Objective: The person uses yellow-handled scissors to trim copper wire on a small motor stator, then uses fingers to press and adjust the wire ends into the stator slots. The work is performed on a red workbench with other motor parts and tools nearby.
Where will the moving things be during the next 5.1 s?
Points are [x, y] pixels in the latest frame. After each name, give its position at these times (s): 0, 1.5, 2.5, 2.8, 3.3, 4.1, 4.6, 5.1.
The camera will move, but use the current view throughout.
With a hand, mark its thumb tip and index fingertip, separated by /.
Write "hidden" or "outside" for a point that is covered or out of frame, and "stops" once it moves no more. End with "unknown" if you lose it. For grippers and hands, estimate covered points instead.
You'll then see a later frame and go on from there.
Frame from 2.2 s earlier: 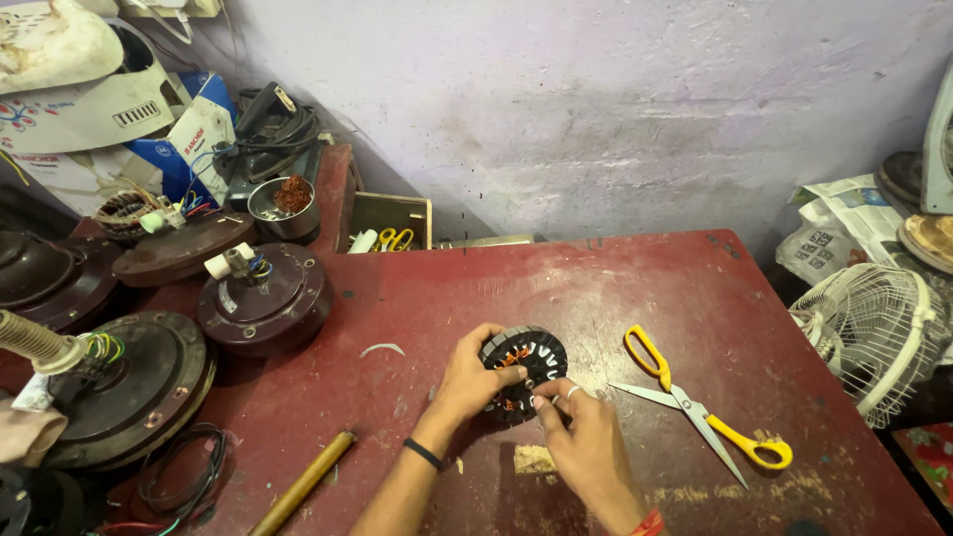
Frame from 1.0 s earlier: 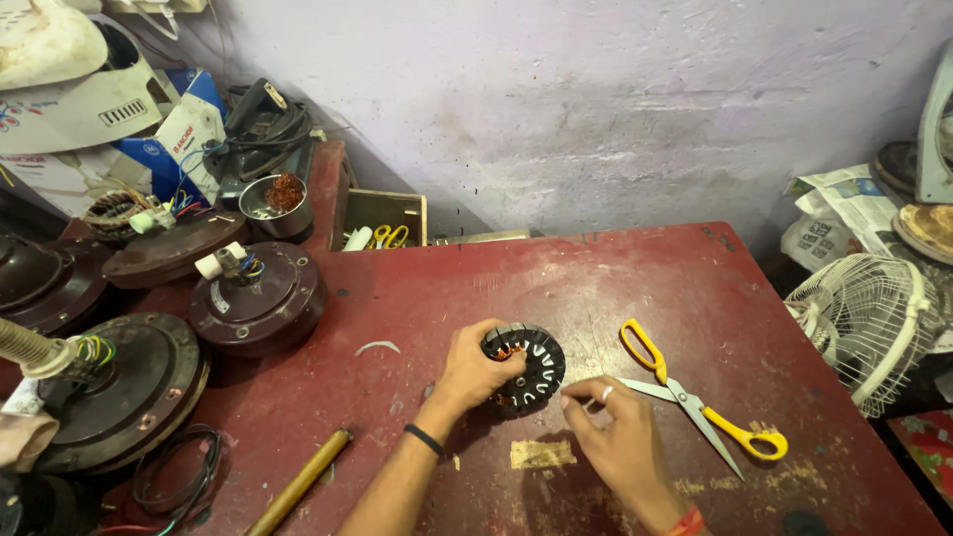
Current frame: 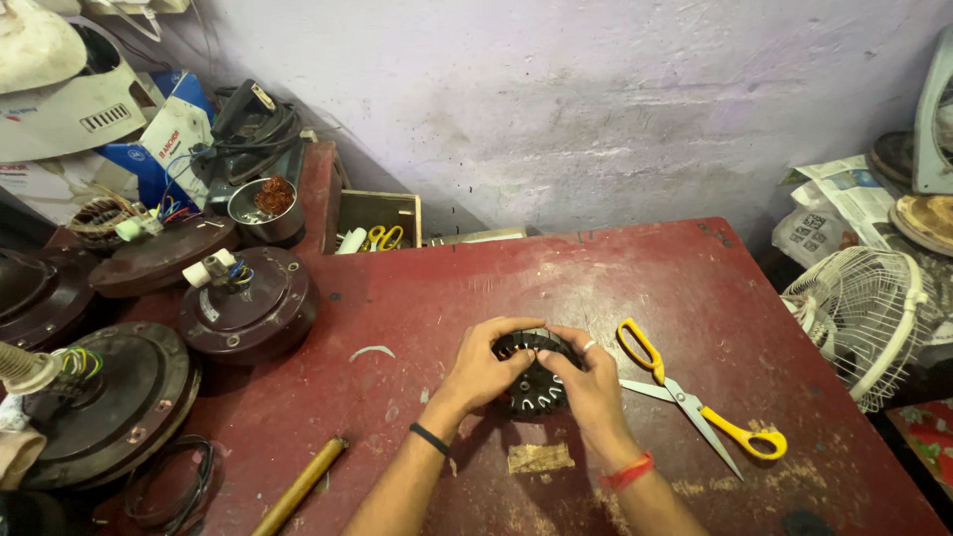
left hand: [532, 355]/[541, 324] [503, 402]/[508, 391] [505, 353]/[523, 368] [518, 341]/[530, 365] [518, 345]/[524, 377] [501, 404]/[519, 410] [500, 414]/[517, 422] [482, 432]/[500, 442]
right hand: [547, 357]/[548, 336] [545, 371]/[520, 349] [536, 366]/[537, 342] [540, 356]/[550, 321] [536, 358]/[536, 324] [553, 351]/[544, 354] stops

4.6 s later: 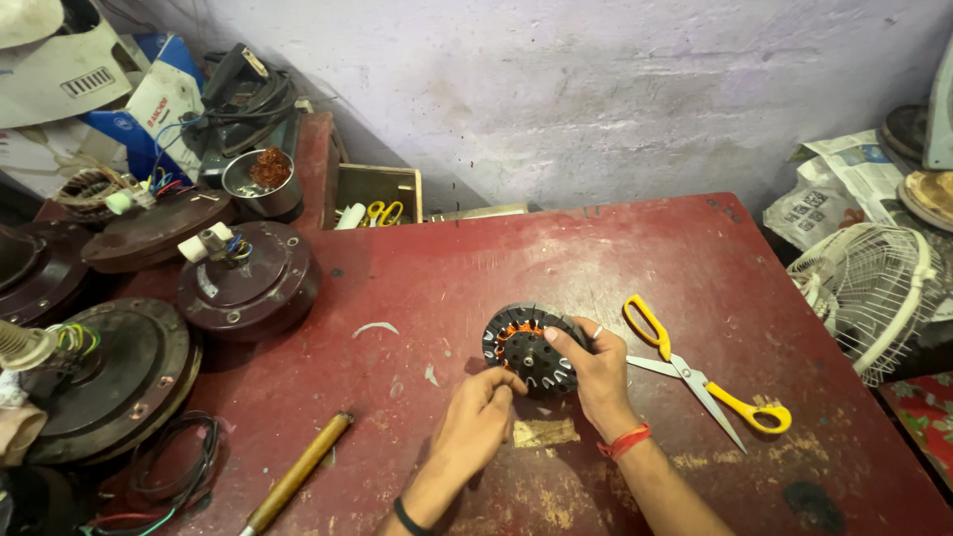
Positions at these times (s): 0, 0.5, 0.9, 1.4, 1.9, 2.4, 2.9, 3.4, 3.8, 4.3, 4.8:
left hand: [504, 387]/[521, 395] [487, 404]/[504, 414] [488, 414]/[505, 420] [496, 416]/[510, 425] [506, 432]/[520, 431] [543, 523]/outside [548, 473]/[554, 495] [510, 310]/[523, 339] [505, 313]/[523, 341] [522, 319]/[532, 348] [518, 328]/[530, 356]
right hand: [551, 332]/[549, 326] [548, 335]/[547, 330] [535, 329]/[533, 318] [527, 327]/[529, 320] [531, 325]/[525, 300] [528, 324]/[524, 302] [521, 362]/[516, 343] [532, 328]/[538, 295] [525, 335]/[529, 286] [533, 329]/[529, 302] [535, 325]/[523, 309]

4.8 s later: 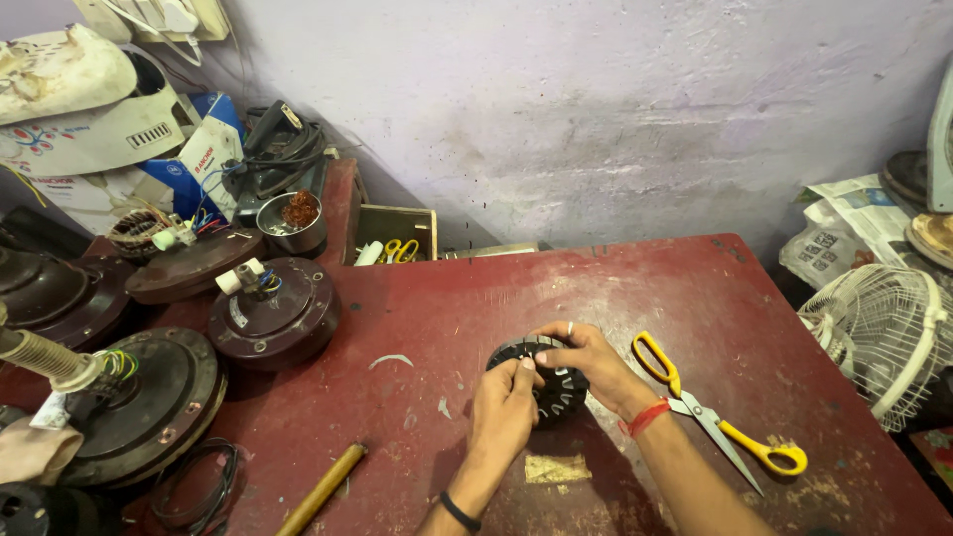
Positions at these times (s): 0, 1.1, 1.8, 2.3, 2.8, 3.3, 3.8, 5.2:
left hand: [526, 361]/[538, 390] [515, 409]/[531, 410] [549, 509]/[560, 519] [527, 400]/[548, 418] [529, 341]/[545, 370] [529, 346]/[538, 379] [524, 367]/[531, 402] [543, 497]/[540, 528]
right hand: [543, 358]/[531, 343] [555, 341]/[546, 353] [552, 356]/[548, 338] [550, 375]/[548, 366] [554, 355]/[561, 319] [548, 359]/[547, 327] [541, 365]/[534, 352] [551, 374]/[544, 353]

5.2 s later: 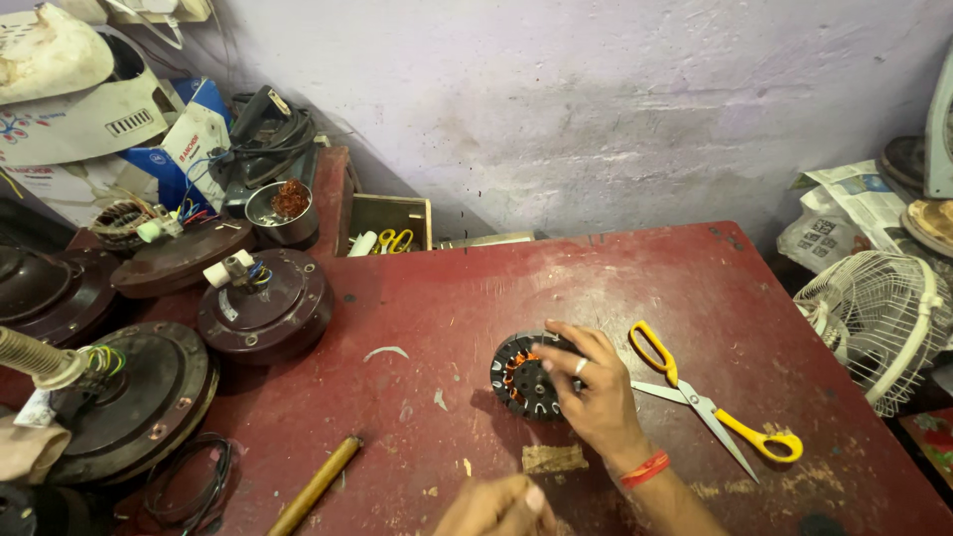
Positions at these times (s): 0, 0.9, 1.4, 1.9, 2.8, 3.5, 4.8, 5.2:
left hand: [538, 489]/[534, 519] [527, 333]/[541, 366] [518, 366]/[525, 406] [508, 451]/[491, 494] [513, 405]/[532, 438] [510, 344]/[520, 379] [509, 333]/[518, 368] [511, 342]/[518, 373]
right hand: [544, 365]/[537, 344] [551, 353]/[553, 325] [548, 342]/[542, 341] [548, 346]/[545, 337] [526, 381]/[528, 365] [535, 370]/[529, 356] [534, 351]/[533, 323] [535, 356]/[532, 325]

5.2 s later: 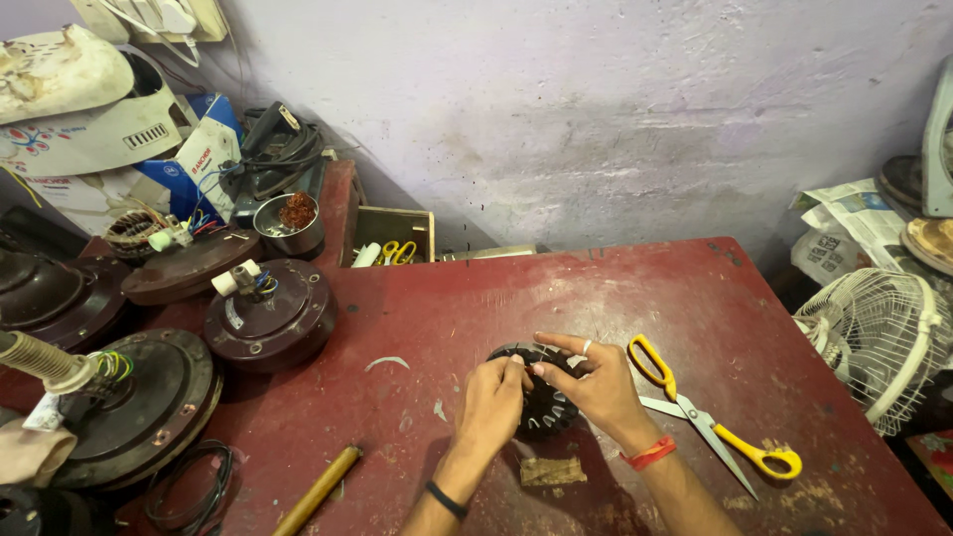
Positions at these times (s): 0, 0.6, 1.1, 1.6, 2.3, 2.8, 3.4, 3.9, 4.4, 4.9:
left hand: [516, 355]/[523, 387] [515, 359]/[522, 394] [500, 418]/[515, 407] [502, 457]/[522, 458] [528, 388]/[514, 345] [514, 383]/[500, 364] [526, 371]/[514, 357] [536, 379]/[515, 357] [555, 437]/[539, 445] [569, 465]/[593, 486]
right hand: [540, 370]/[538, 339] [534, 371]/[529, 351] [549, 365]/[541, 380] [555, 365]/[546, 371] [542, 423]/[539, 405] outside/[552, 528] [617, 428]/[621, 404] [605, 406]/[611, 379] [542, 407]/[537, 384] [543, 412]/[535, 389]

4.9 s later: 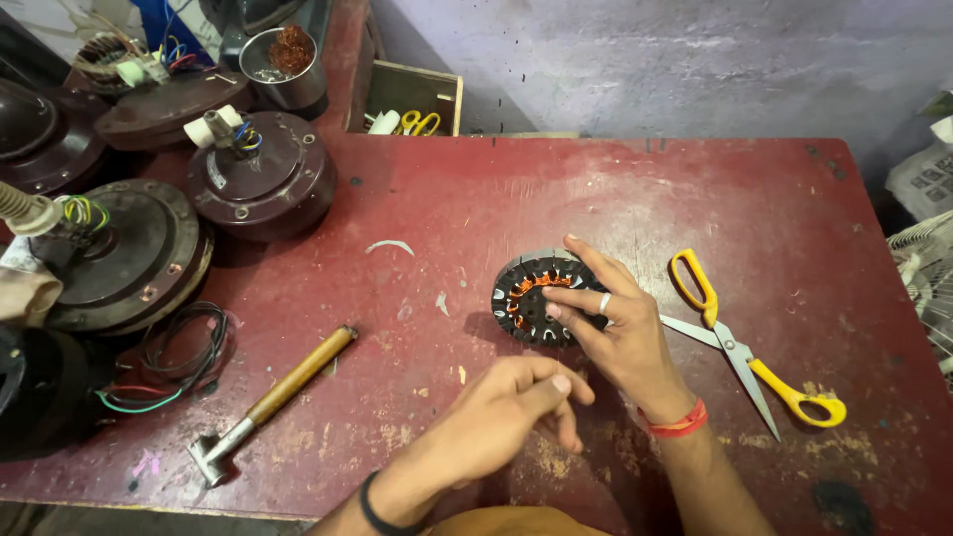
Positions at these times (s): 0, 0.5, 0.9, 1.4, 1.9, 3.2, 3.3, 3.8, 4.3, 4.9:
small black motor stator with copper windings: [545, 296] [549, 295] [552, 295] [562, 294] [558, 294] [559, 294] [556, 295] [557, 296] [555, 297] [564, 297]
left hand: [572, 375]/[595, 398] [557, 303]/[566, 330] [587, 330]/[577, 364] [558, 260]/[559, 293] [551, 277]/[560, 298] [560, 299]/[566, 299] [560, 307]/[566, 306] [541, 335]/[554, 323] [584, 461]/[597, 452] [557, 287]/[567, 305]
right hand: [553, 315]/[547, 290] [565, 299]/[563, 273] [553, 305]/[555, 279] [576, 274]/[581, 249] [575, 275]/[573, 239] [584, 276]/[574, 252] [576, 280]/[567, 261] [577, 286]/[563, 277] [571, 289]/[574, 261] [571, 298]/[572, 281]

